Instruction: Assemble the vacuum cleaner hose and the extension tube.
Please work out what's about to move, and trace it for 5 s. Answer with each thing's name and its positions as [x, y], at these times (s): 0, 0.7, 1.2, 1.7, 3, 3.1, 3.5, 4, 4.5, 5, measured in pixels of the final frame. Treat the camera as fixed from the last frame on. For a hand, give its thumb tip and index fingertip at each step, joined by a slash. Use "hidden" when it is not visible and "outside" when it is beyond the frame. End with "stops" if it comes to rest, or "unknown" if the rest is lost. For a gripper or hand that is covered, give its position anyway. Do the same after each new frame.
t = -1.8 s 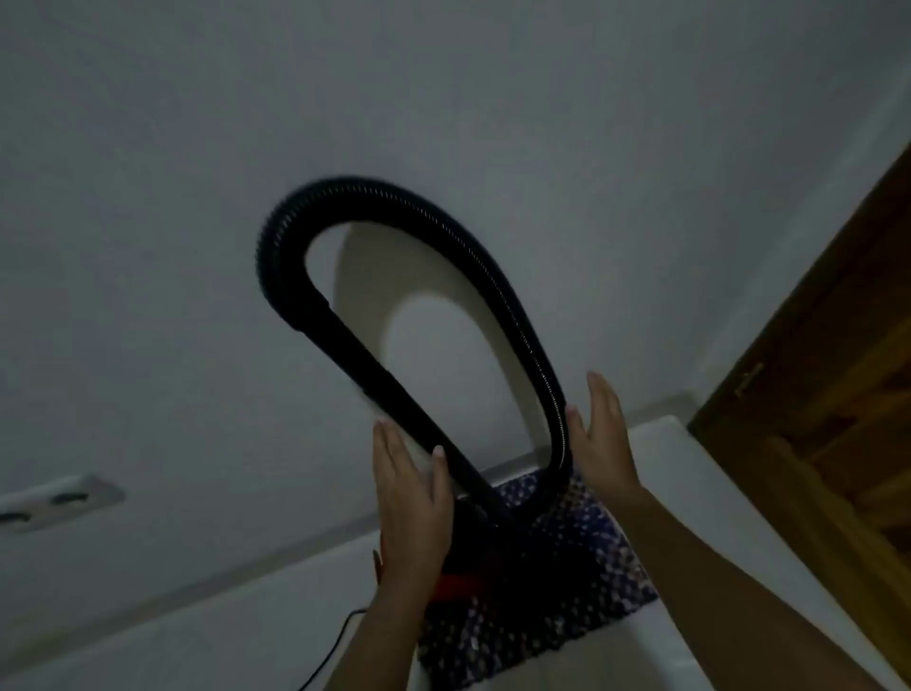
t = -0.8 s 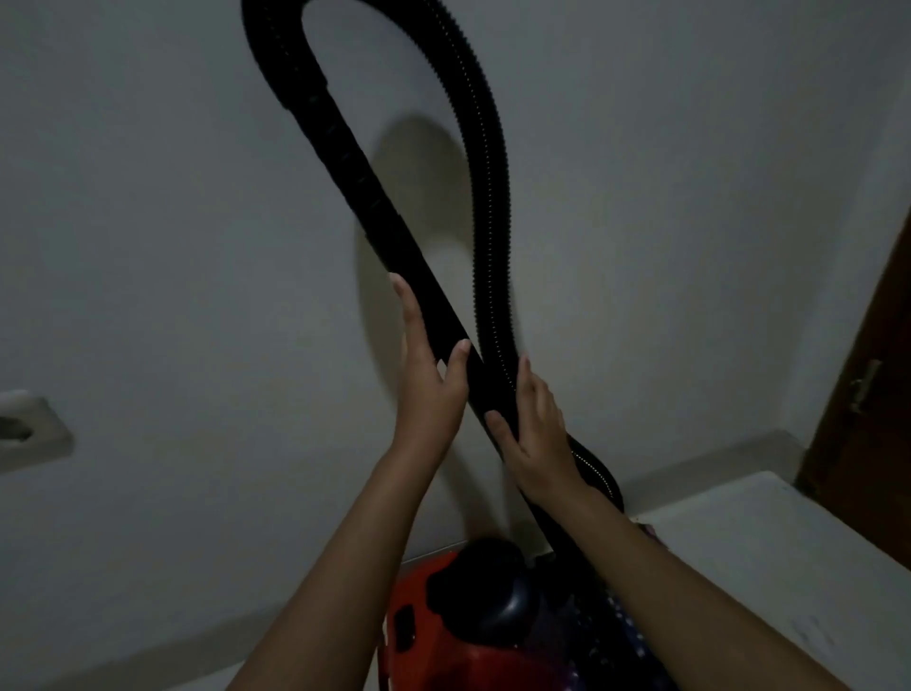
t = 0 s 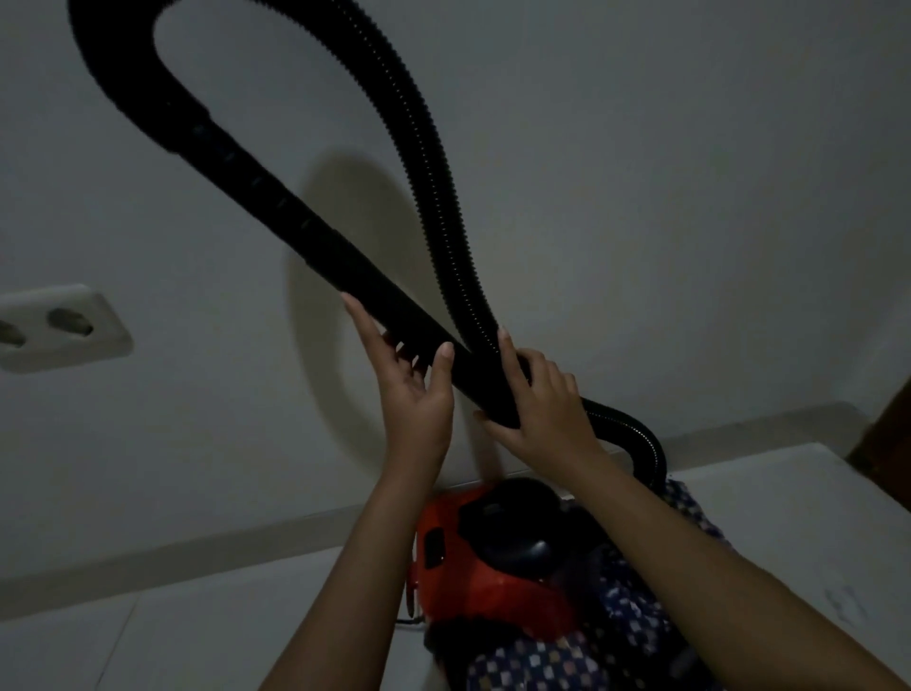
red and black vacuum cleaner canister: [501, 563] [513, 560] [515, 577] [372, 614] outside outside outside outside outside outside
black ribbed vacuum hose: [438, 214] [499, 264] [591, 111] outside outside outside [81, 473] [41, 475] [64, 464] [98, 486]
black extension tube with floor nozzle: [473, 378] [541, 377] [619, 237] outside outside outside [51, 674] [25, 673] [45, 646] [72, 636]
left hand: [446, 344]/[348, 294] [538, 514]/[535, 476] [538, 529]/[561, 487] [438, 519]/[536, 419] outside outside outside outside outside outside
right hand: [474, 412]/[498, 332] [553, 412]/[568, 336] [616, 260]/[658, 187] unknown

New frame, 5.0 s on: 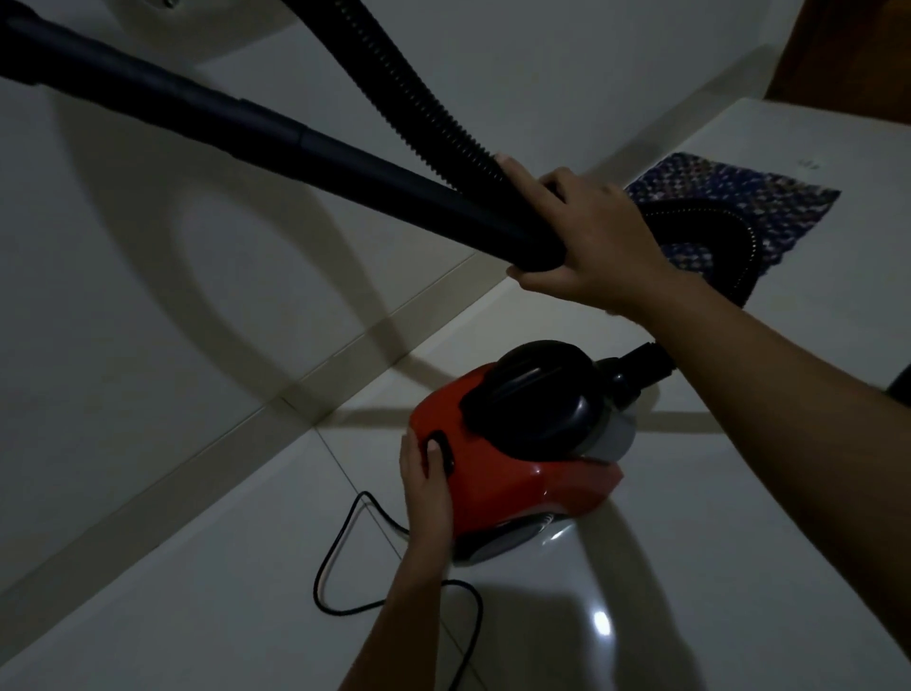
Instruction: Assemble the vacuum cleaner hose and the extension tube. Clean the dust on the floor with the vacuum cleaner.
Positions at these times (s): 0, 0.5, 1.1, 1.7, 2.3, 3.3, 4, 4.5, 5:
black ribbed vacuum hose: [413, 111] [395, 107] [295, 11] [326, 148] [357, 433] stops
black extension tube with floor nozzle: [491, 231] [483, 246] [486, 252] [545, 312] [729, 486] outside outside outside outside
left hand: [432, 439]/[412, 423] [434, 437]/[414, 423] [472, 225]/[436, 169] [539, 305]/[529, 250] [727, 526]/[643, 521] outside outside outside outside
right hand: [511, 264]/[506, 150] [497, 279]/[497, 165] [489, 304]/[483, 178] [537, 341]/[514, 232] [720, 433]/[771, 432] outside outside outside [907, 19]/outside

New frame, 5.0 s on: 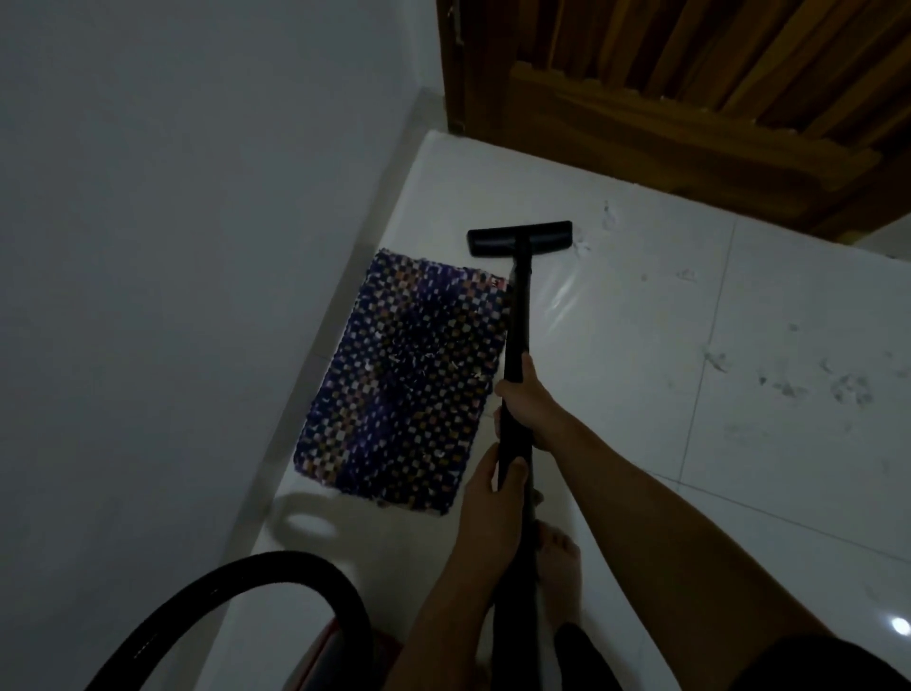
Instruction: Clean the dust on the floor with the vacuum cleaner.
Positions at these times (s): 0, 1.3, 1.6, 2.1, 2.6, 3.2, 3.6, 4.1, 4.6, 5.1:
black extension tube with floor nozzle: [515, 385] [584, 384] [602, 344] [633, 287] [674, 309] [752, 326] [737, 354] [714, 409] [743, 521] [718, 628]
left hand: [524, 455]/[526, 437] [591, 469]/[584, 445] [608, 418]/[598, 401] [642, 341]/[641, 333] [681, 366]/[679, 356] [761, 379]/[756, 368] [749, 413]/[741, 402] [729, 485]/[730, 466] [756, 635]/[760, 624] outside
right hand: [483, 378]/[519, 347] [563, 397]/[591, 360] [581, 358]/[607, 326] [610, 298]/[636, 274] [648, 318]/[675, 294] [718, 331]/[743, 313] [707, 360]/[732, 335] [683, 412]/[712, 385] [702, 514]/[733, 479] [679, 611]/[715, 567]

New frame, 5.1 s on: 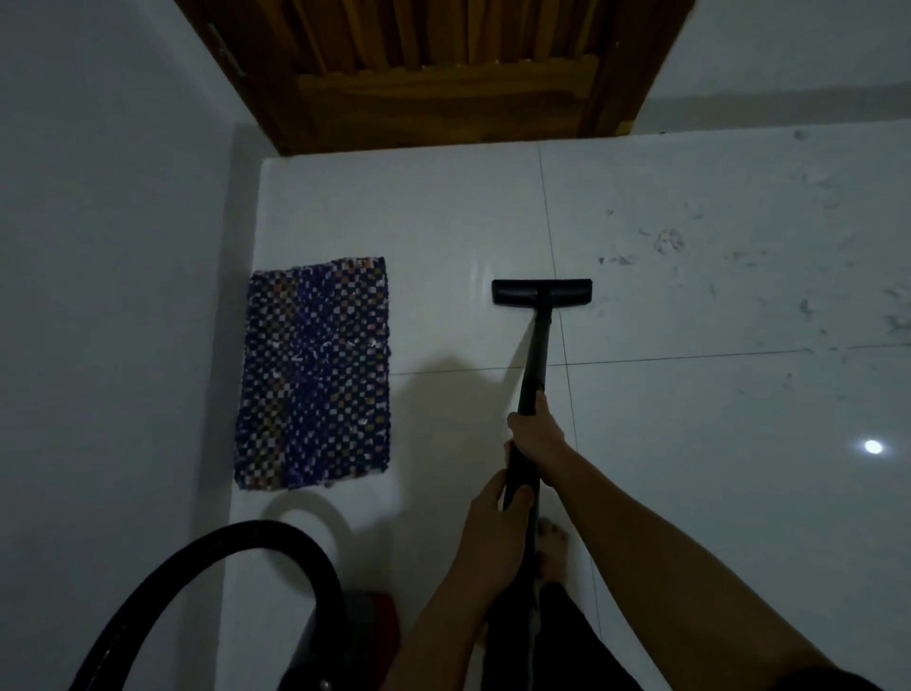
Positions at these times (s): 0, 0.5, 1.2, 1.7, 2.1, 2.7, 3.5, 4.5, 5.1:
black extension tube with floor nozzle: [528, 410] [565, 402] [601, 505] [643, 583] [674, 513] [695, 402] [649, 258] [750, 167] [777, 220]
left hand: [528, 478]/[529, 461] [581, 479]/[573, 458] [625, 628]/[614, 598] outside/[640, 681] [711, 632]/[672, 582] [731, 478]/[702, 448] [672, 298]/[651, 288] [776, 192]/[761, 190] [813, 257]/[791, 249]
right hand: [513, 419]/[540, 383] [547, 414]/[569, 377] [570, 523]/[592, 473] [606, 593]/[631, 540] [641, 522]/[657, 477] [665, 412]/[681, 378] [625, 278]/[646, 254] [723, 185]/[737, 166] [744, 239]/[759, 217]

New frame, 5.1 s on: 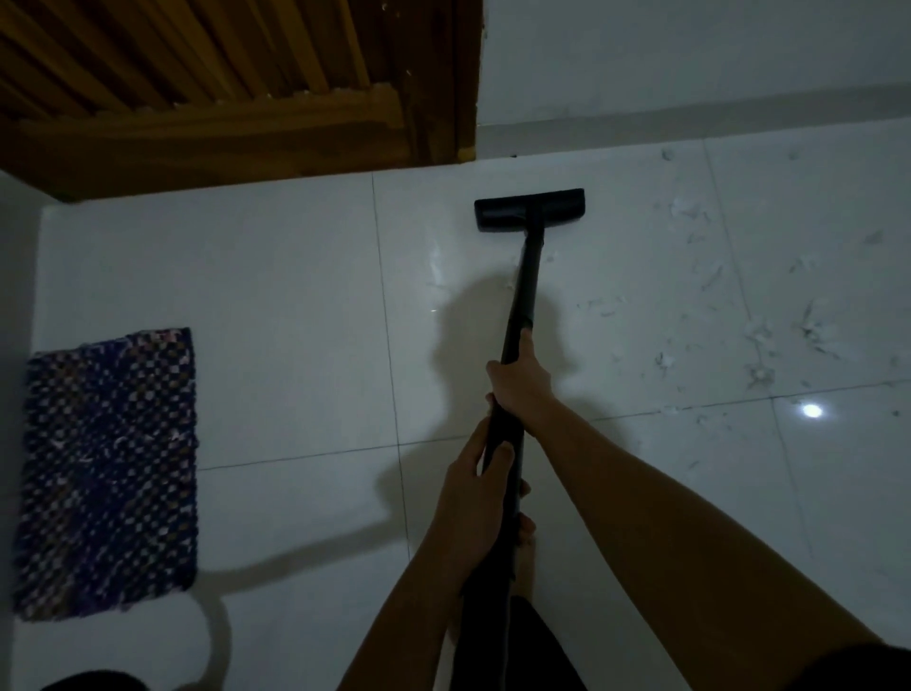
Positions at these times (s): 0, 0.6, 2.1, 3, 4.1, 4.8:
black extension tube with floor nozzle: [514, 353] [505, 474] outside outside [686, 661] [645, 481]
left hand: [510, 440]/[508, 409] [495, 604]/[494, 545] outside outside outside [660, 596]/[648, 549]
right hand: [493, 365]/[526, 325] [483, 478]/[522, 428] outside outside [645, 649]/[673, 588] [611, 484]/[643, 438]

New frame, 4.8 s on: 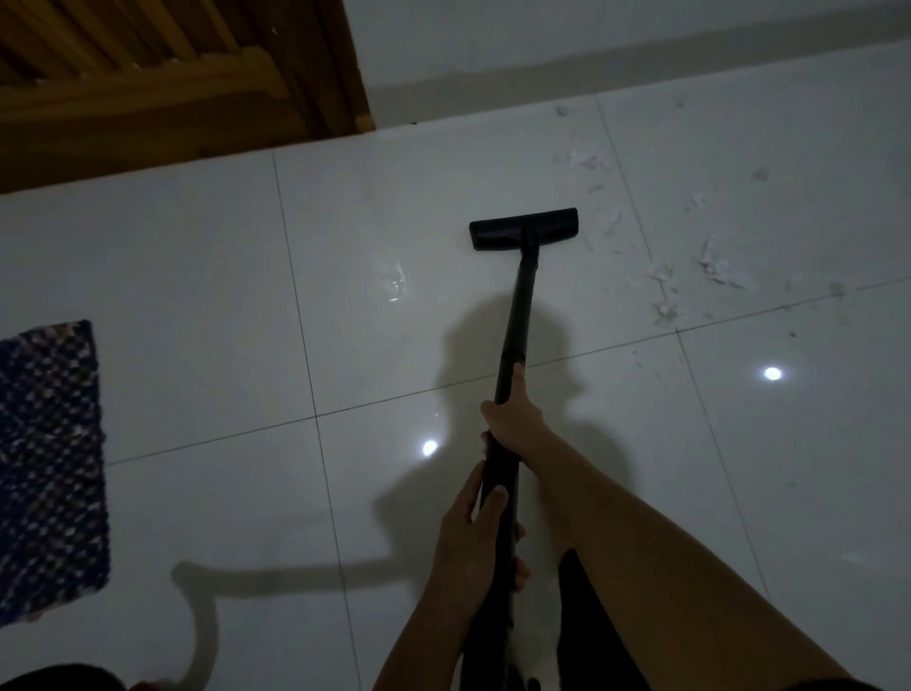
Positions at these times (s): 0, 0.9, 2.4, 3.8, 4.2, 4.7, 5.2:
black extension tube with floor nozzle: [505, 392] [541, 211] [641, 190] [627, 372] [652, 405] [718, 462] [724, 496]
left hand: [502, 487]/[500, 449] [550, 271]/[549, 254] [648, 239]/[653, 221] [621, 460]/[619, 431] [658, 500]/[654, 471] [741, 581]/[731, 542] [737, 617]/[733, 579]
right hand: [483, 404]/[518, 360] [518, 238]/[541, 205] [610, 213]/[636, 187] [593, 379]/[628, 346] [616, 414]/[642, 377] [673, 469]/[703, 426] [676, 497]/[697, 456]

